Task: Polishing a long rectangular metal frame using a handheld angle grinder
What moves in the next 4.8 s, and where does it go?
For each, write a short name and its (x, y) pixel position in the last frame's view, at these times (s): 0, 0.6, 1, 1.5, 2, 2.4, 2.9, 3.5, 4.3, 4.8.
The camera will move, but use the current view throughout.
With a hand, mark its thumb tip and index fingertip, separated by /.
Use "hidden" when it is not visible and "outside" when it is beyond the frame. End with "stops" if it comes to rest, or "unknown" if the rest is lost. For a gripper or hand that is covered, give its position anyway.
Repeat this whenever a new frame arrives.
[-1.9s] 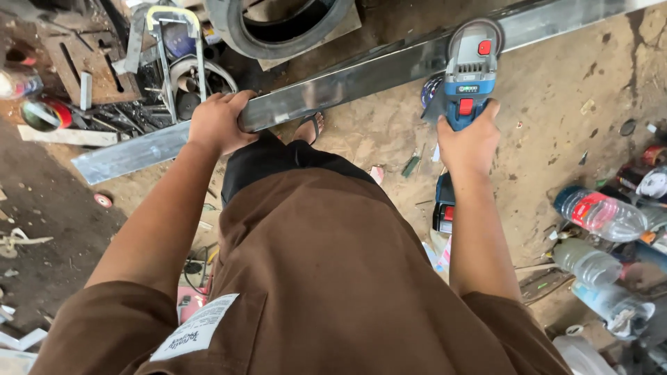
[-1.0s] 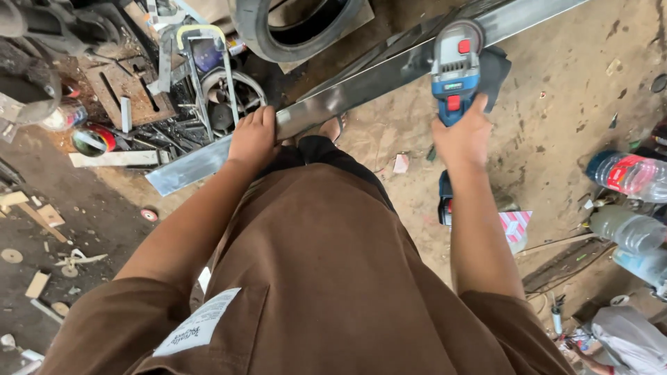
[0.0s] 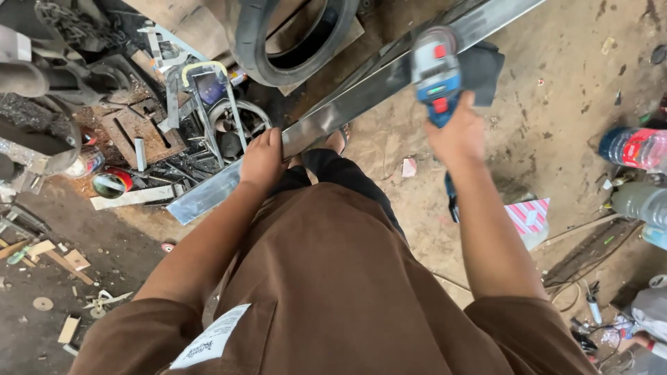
blue cordless angle grinder: (440, 100) (405, 119) (503, 74) (435, 123) (503, 83) (477, 96) (445, 113) (493, 84) (437, 126) (373, 161)
long rectangular metal frame: (352, 101) (346, 108) (349, 107) (347, 110) (348, 108) (352, 101) (349, 105) (350, 107) (337, 109) (327, 122)
right hand: (429, 124)/(459, 104) (393, 140)/(423, 112) (485, 89)/(522, 75) (427, 142)/(448, 119) (478, 103)/(513, 84) (459, 116)/(489, 96) (433, 139)/(463, 111) (472, 104)/(506, 87) (426, 147)/(451, 128) (373, 184)/(390, 156)

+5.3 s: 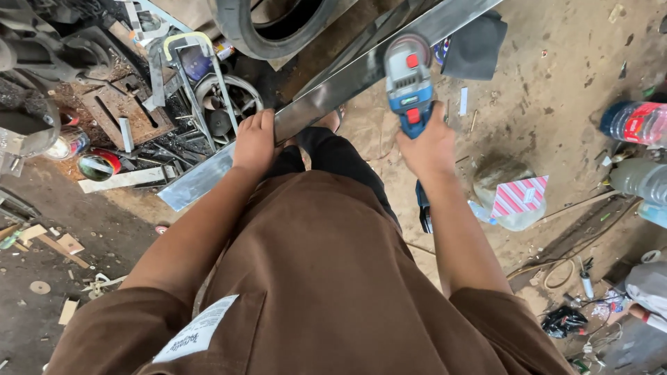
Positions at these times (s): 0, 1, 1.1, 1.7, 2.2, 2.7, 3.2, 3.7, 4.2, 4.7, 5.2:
blue cordless angle grinder: (412, 111) (419, 108) (391, 121) (410, 112) (347, 145) (406, 120) (447, 117) (433, 104) (393, 120) (428, 99) (356, 133)
long rectangular metal frame: (329, 95) (330, 94) (331, 92) (321, 88) (314, 86) (316, 87) (324, 88) (321, 88) (321, 89) (319, 87) (308, 99)
left hand: (283, 150)/(271, 115) (285, 146)/(272, 116) (285, 145)/(272, 114) (273, 139)/(263, 107) (275, 141)/(264, 107) (277, 136)/(263, 105) (280, 140)/(266, 107) (277, 141)/(266, 104) (278, 141)/(267, 105) (274, 139)/(265, 103) (278, 143)/(267, 106)
right hand: (402, 133)/(428, 111) (407, 130)/(437, 107) (379, 141)/(410, 119) (399, 134)/(429, 108) (346, 168)/(364, 133) (395, 143)/(421, 121) (431, 127)/(455, 122) (413, 124)/(445, 102) (385, 142)/(408, 111) (413, 121)/(445, 95) (355, 157)/(374, 122)

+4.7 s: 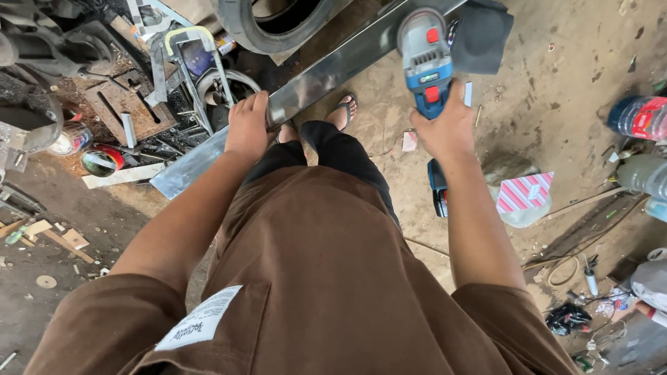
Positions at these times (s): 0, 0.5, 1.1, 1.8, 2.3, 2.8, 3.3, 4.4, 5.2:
blue cordless angle grinder: (430, 91) (356, 126) (376, 115) (405, 99) (377, 125) (401, 103) (386, 111) (402, 104) (397, 107)
long rectangular metal frame: (319, 79) (308, 92) (317, 83) (320, 81) (312, 78) (318, 81) stops
right hand: (414, 114)/(448, 86) (356, 150)/(374, 115) (368, 138)/(393, 105) (392, 120)/(420, 94) (370, 146)/(391, 117) (388, 122)/(416, 96) (378, 130)/(402, 102) (389, 125)/(416, 96) (386, 128)/(412, 99)

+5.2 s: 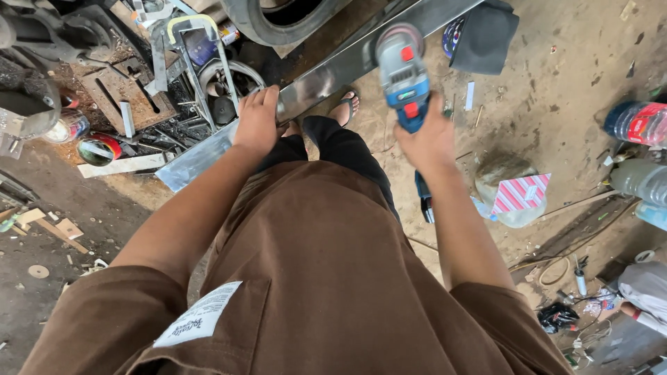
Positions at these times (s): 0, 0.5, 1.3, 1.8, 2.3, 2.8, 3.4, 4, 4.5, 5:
blue cordless angle grinder: (410, 105) (380, 123) (408, 111) (384, 122) (443, 95) (413, 110) (428, 100) (451, 91) (423, 106) (447, 87)
right hand: (398, 126)/(425, 98) (373, 144)/(394, 114) (394, 128)/(425, 101) (378, 141)/(402, 110) (424, 112)/(457, 87) (402, 129)/(429, 101) (411, 119)/(440, 92) (430, 107)/(465, 85) (408, 124)/(436, 98) (429, 102)/(456, 88)

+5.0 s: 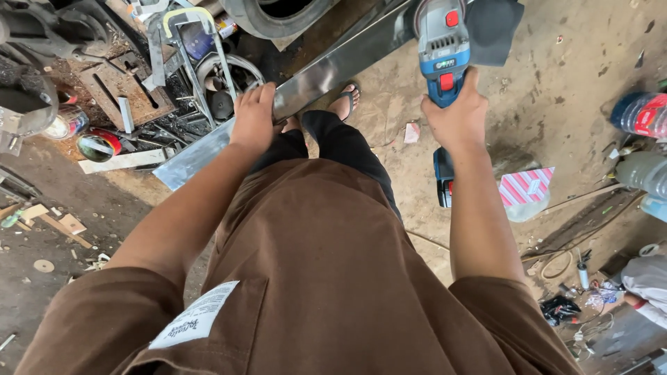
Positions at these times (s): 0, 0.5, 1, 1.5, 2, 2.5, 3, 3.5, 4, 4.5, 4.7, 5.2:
blue cordless angle grinder: (446, 81) (426, 94) (412, 102) (429, 98) (395, 113) (414, 105) (404, 105) (501, 55) (665, 4) outside outside (576, 15)
long rectangular metal frame: (323, 74) (324, 71) (324, 74) (324, 72) (327, 77) (324, 73) (329, 74) (380, 41) outside outside outside outside
left hand: (281, 124)/(274, 86) (282, 126)/(271, 86) (283, 125)/(271, 87) (284, 125)/(272, 87) (285, 129)/(273, 91) (283, 125)/(272, 87) (287, 128)/(274, 91) (300, 121)/(277, 88) (363, 67)/(349, 19) (437, 14)/outside (451, 31)/outside (473, 38)/outside
right hand: (428, 97)/(456, 82) (412, 118)/(441, 87) (402, 126)/(429, 92) (416, 119)/(445, 89) (385, 138)/(407, 106) (402, 128)/(429, 95) (391, 130)/(416, 98) (473, 77)/(510, 56) (633, 15)/(645, 11) outside (654, 4)/outside (589, 15)/(576, 3)

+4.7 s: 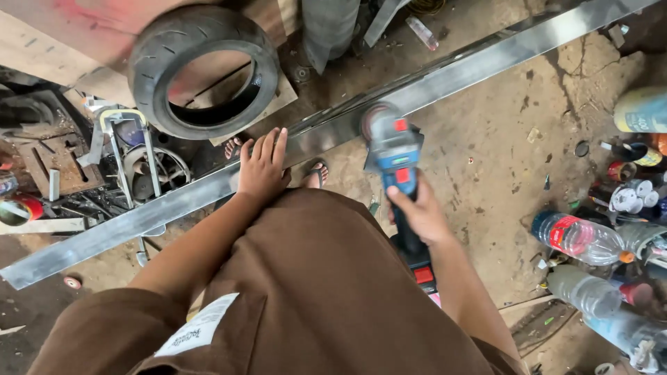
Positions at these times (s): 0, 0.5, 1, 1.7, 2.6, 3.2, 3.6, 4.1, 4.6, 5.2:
blue cordless angle grinder: (400, 174) (352, 181) (385, 170) (409, 163) (424, 159) (417, 163) (403, 174) (417, 169) (368, 179) (381, 174)
long rectangular metal frame: (333, 131) (334, 144) (333, 141) (335, 144) (339, 147) (339, 151) (338, 151) (335, 152) (325, 159) (331, 157)
left hand: (283, 171)/(283, 131) (302, 179)/(286, 140) (298, 175)/(285, 142) (298, 177)/(286, 145) (303, 182)/(289, 152) (302, 186)/(290, 155) (304, 181)/(290, 154) (305, 184)/(290, 155) stops
right hand: (389, 187)/(396, 179) (352, 185)/(359, 170) (386, 172)/(388, 166) (392, 180)/(411, 165) (401, 168)/(429, 157) (398, 170)/(427, 159) (381, 188)/(416, 168) (399, 177)/(428, 164) (356, 196)/(381, 168) (371, 187)/(398, 163)

